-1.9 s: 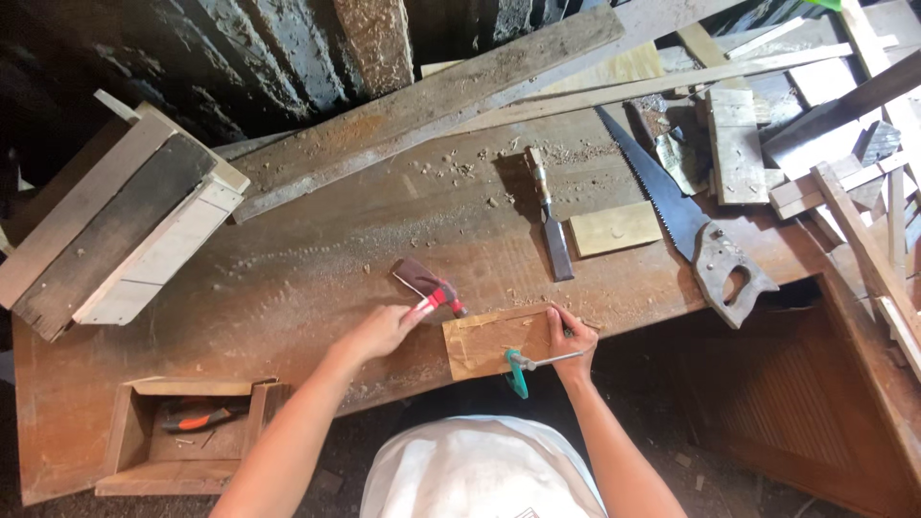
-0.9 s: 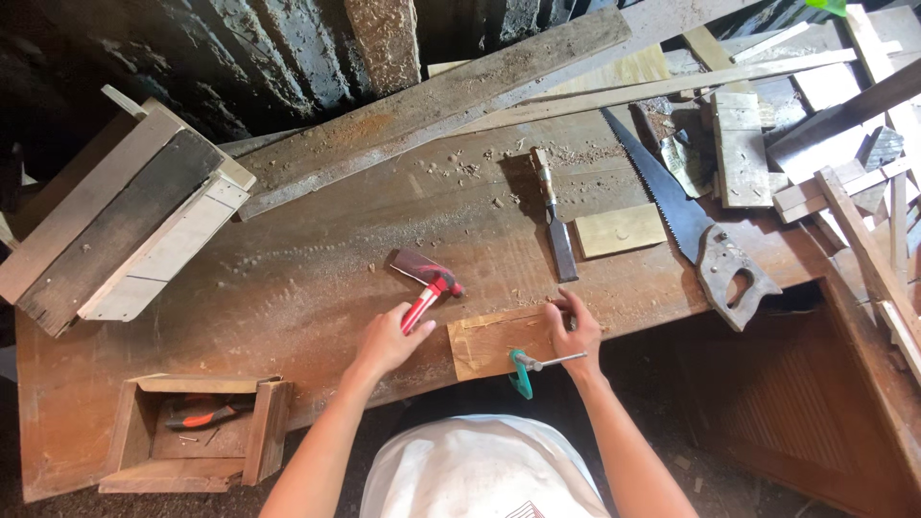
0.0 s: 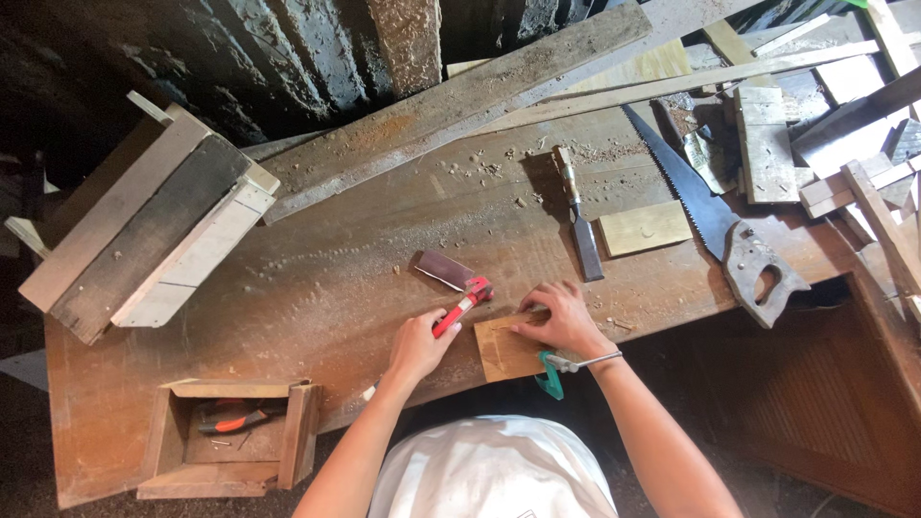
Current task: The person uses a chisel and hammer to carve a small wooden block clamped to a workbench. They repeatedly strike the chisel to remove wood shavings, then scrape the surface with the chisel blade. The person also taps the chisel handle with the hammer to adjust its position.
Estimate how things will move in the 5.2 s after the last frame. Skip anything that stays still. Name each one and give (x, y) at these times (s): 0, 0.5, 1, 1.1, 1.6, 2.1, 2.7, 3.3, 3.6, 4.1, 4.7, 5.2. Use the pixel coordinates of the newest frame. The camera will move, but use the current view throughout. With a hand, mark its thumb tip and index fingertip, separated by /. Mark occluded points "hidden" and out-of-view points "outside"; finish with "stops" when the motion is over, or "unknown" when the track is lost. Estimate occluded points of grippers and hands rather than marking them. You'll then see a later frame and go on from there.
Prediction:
red claw hammer: (449, 318) (451, 317) (451, 315) (452, 317) (444, 335) (432, 355) (411, 368) (390, 382) (379, 382) (301, 385) (320, 361) (314, 372)
wood-handled chisel: (577, 213) (577, 213) (579, 209) (578, 208) (527, 227) (482, 253) (439, 287) (441, 313) (436, 315) (437, 317) (432, 321) (432, 323)
left hand: (457, 326)/(446, 314) (460, 324)/(451, 322) (461, 319)/(454, 335) (461, 321)/(455, 335) (453, 333)/(455, 352) (441, 354)/(452, 367) (418, 367)/(431, 375) (396, 385)/(411, 386) (388, 384)/(403, 388) (309, 384)/(337, 392) (327, 368)/(346, 384) (316, 377)/(337, 393)
right hand: (514, 330)/(527, 313) (533, 300)/(532, 297) (568, 217)/(583, 195) (561, 210)/(580, 189) (501, 238)/(507, 238) (453, 234)/(454, 260) (390, 269)/(414, 290) (388, 314)/(411, 320) (392, 319)/(413, 322) (388, 323)/(412, 325) (391, 331)/(412, 327) (384, 330)/(406, 327)

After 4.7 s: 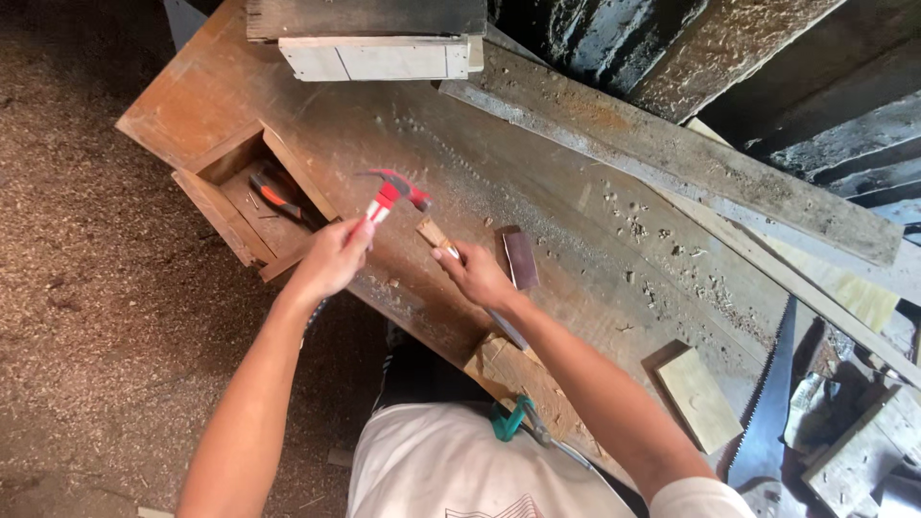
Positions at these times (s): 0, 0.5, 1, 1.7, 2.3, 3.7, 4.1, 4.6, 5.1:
red claw hammer: (371, 219) (360, 222) (341, 203) (367, 221) (391, 225) (356, 228) (325, 196) (353, 233) (320, 207)
left hand: (371, 228)/(369, 253) (357, 226)/(357, 252) (343, 216)/(349, 247) (366, 222)/(363, 253) (383, 221)/(383, 253) (353, 228)/(351, 248) (329, 199)/(333, 216) (355, 234)/(355, 239) (329, 221)/(334, 228)

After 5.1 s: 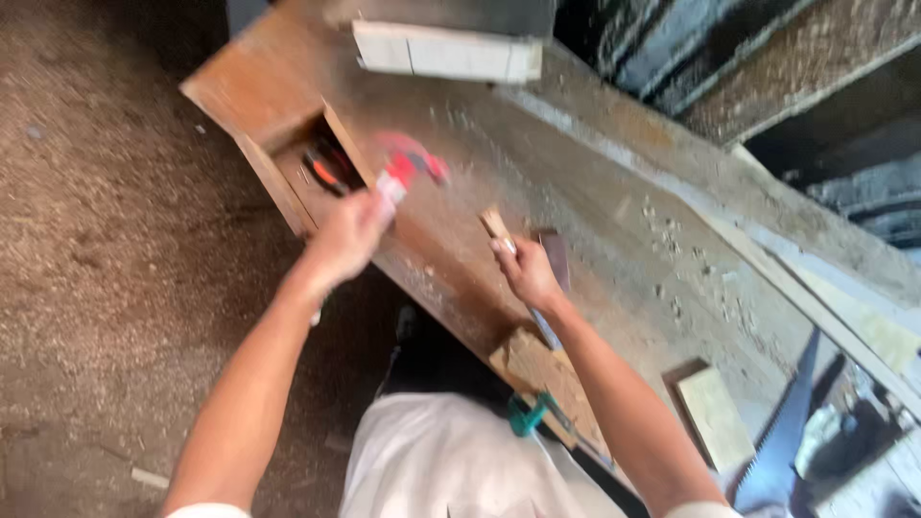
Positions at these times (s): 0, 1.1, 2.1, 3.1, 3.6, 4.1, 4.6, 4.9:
red claw hammer: (384, 197) (411, 206) (389, 212) (390, 229) (374, 235) (375, 192) (397, 217) (384, 212)
wood-handled chisel: (521, 278) (511, 288) (519, 285) (501, 287) stops
left hand: (393, 212)/(393, 219) (416, 214)/(407, 241) (391, 225)/(398, 232) (391, 230)/(400, 243) (381, 243)/(388, 258) (380, 196)/(386, 228) (400, 226)/(404, 244) (391, 218)/(392, 245)
right hand: (493, 253)/(498, 267) (478, 259)/(488, 274) (482, 261)/(489, 274) (470, 263)/(481, 276) (471, 265)/(480, 270) (477, 268)/(487, 274) stops

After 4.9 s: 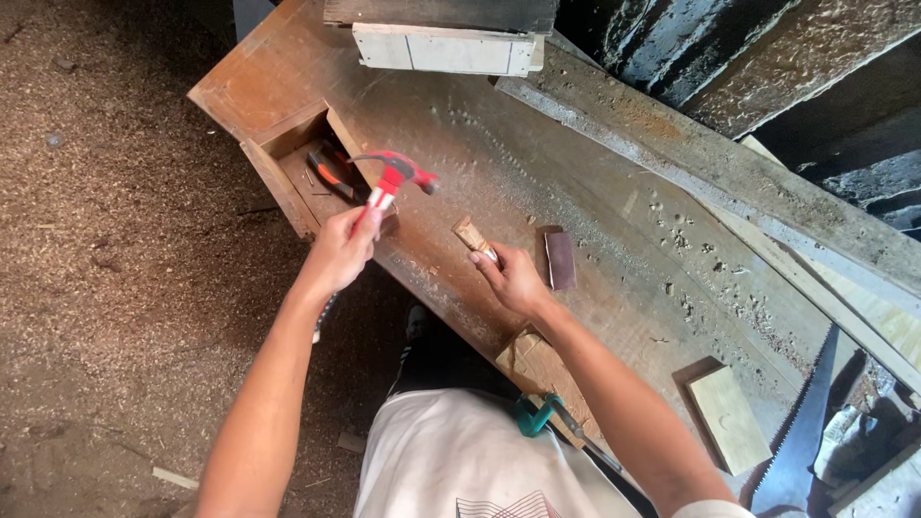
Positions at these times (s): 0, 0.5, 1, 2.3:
red claw hammer: (374, 206) (400, 228) (376, 219) (396, 202)
left hand: (380, 211)/(383, 238) (399, 239)/(396, 252) (381, 219)/(382, 247) (397, 206)/(396, 238)
right hand: (474, 257)/(480, 261) (478, 256)/(489, 266) (487, 252)/(492, 265) (481, 234)/(483, 252)

